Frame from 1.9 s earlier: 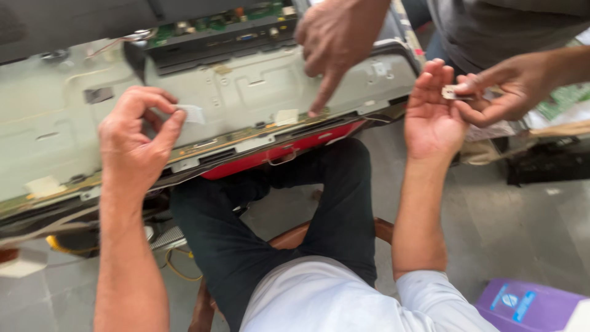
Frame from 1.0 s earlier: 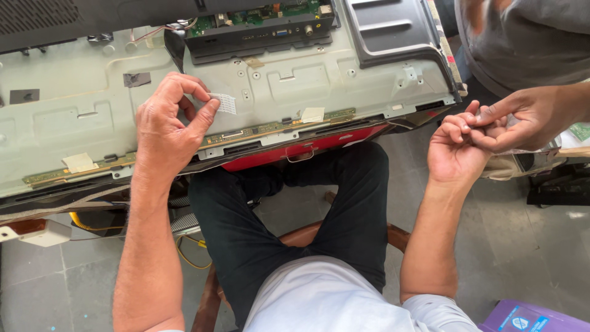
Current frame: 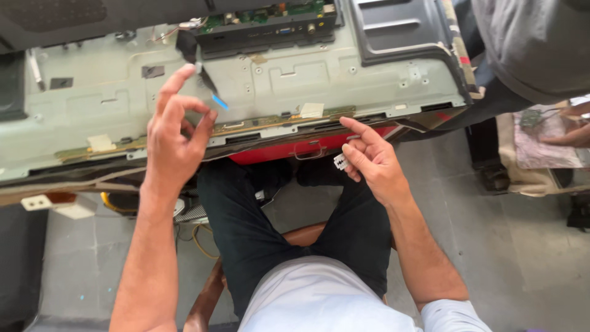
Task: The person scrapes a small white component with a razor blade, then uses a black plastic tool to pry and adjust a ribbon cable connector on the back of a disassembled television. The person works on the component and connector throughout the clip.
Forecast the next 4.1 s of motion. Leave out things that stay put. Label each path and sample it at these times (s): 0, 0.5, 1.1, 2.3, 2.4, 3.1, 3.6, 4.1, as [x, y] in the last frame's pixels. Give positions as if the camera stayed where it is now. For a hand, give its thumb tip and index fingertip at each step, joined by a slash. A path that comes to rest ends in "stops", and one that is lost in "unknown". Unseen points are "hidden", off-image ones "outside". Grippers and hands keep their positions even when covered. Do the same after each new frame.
white ribbon cable with black wrap: [208, 83] [213, 87] [213, 87] [239, 105] [249, 100] [234, 103] [240, 107] [248, 93]
razor blade: [342, 161] [311, 217] [330, 212] [313, 190] [312, 183] [278, 106] [269, 102] [291, 91]
left hand: [210, 113]/[199, 113] [230, 295]/[222, 290] [216, 299]/[212, 301] [243, 111]/[243, 93] [247, 102]/[247, 95] [224, 94]/[226, 88] [233, 100]/[230, 96] [235, 87]/[219, 87]
right hand: [346, 149]/[342, 121] [307, 208]/[296, 194] [328, 205]/[322, 189] [316, 192]/[309, 178] [317, 185]/[311, 175] [275, 116]/[276, 104] [268, 107]/[268, 98] [288, 95]/[288, 92]

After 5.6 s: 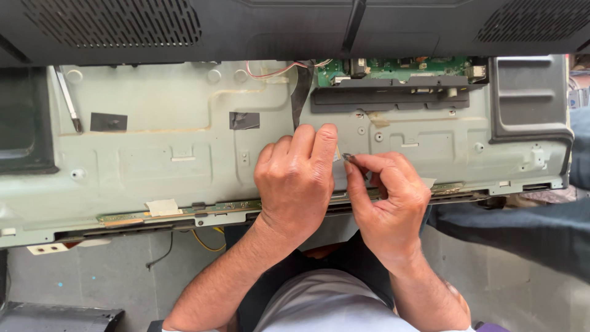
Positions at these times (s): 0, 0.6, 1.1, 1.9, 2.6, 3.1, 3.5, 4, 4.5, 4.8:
white ribbon cable with black wrap: [336, 153] [333, 149] [331, 146] stops
razor blade: [349, 158] [350, 181] [358, 172] [364, 147] [359, 151] [351, 147] [352, 148] [356, 145] [355, 151] [356, 150]
left hand: [319, 159]/[327, 129] [323, 159]/[326, 141] [294, 160]/[319, 135] [298, 168]/[295, 168] [300, 181]/[329, 143] [311, 174]/[329, 138] [315, 181]/[329, 138] [318, 182]/[331, 138] stops
right hand: [351, 166]/[357, 159] [348, 178]/[354, 177] [356, 171]/[359, 169] [367, 153]/[373, 146] [362, 158]/[367, 150] [355, 153]/[360, 151] [356, 155]/[362, 154] [356, 151]/[364, 154] [357, 156]/[366, 159] [357, 157]/[366, 160]

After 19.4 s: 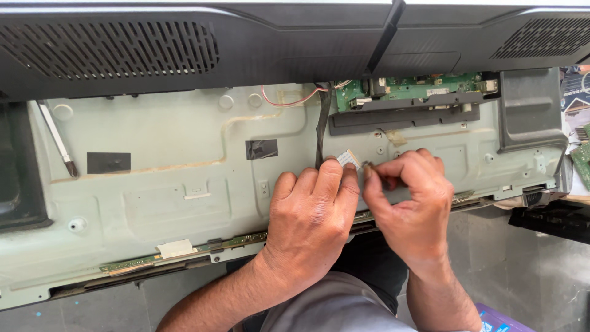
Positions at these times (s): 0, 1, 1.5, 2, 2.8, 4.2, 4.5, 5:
razor blade: [368, 165] [367, 162] [364, 157] stops

